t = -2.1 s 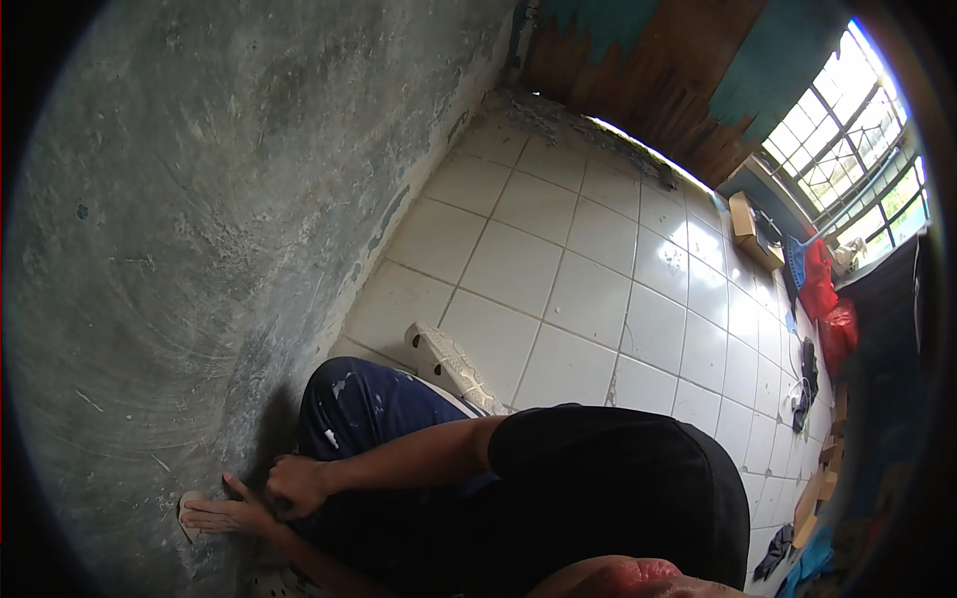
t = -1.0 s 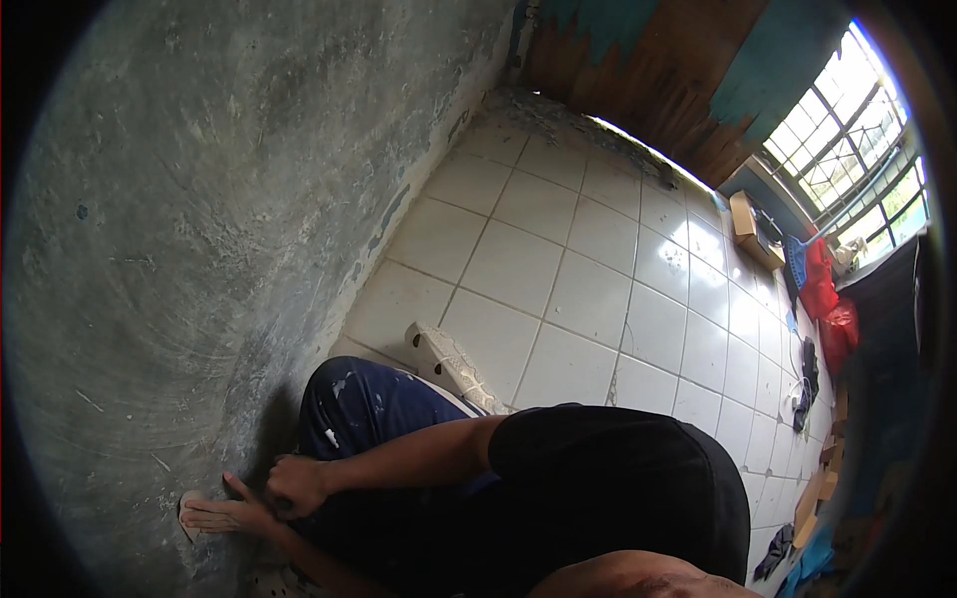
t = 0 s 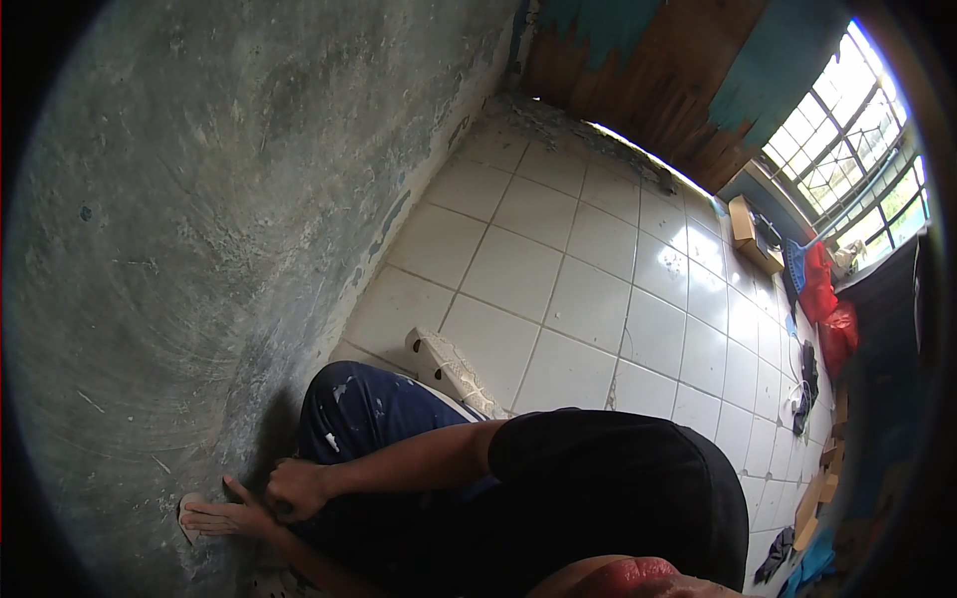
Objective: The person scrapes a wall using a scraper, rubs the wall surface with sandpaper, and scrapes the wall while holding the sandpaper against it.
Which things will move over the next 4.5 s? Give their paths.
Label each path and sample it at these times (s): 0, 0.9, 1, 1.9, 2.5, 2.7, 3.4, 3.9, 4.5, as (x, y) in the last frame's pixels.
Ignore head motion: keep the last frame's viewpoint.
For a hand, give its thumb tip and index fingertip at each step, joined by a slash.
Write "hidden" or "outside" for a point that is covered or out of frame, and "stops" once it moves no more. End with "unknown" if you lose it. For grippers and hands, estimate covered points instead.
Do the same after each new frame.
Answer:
metal scraper with black and orange handle: (281, 505) (281, 505) (281, 505) (274, 539) outside outside outside outside outside
right hand: (289, 519)/(289, 508) (289, 519)/(289, 507) (288, 519)/(289, 509) (598, 572)/outside outside outside outside outside outside

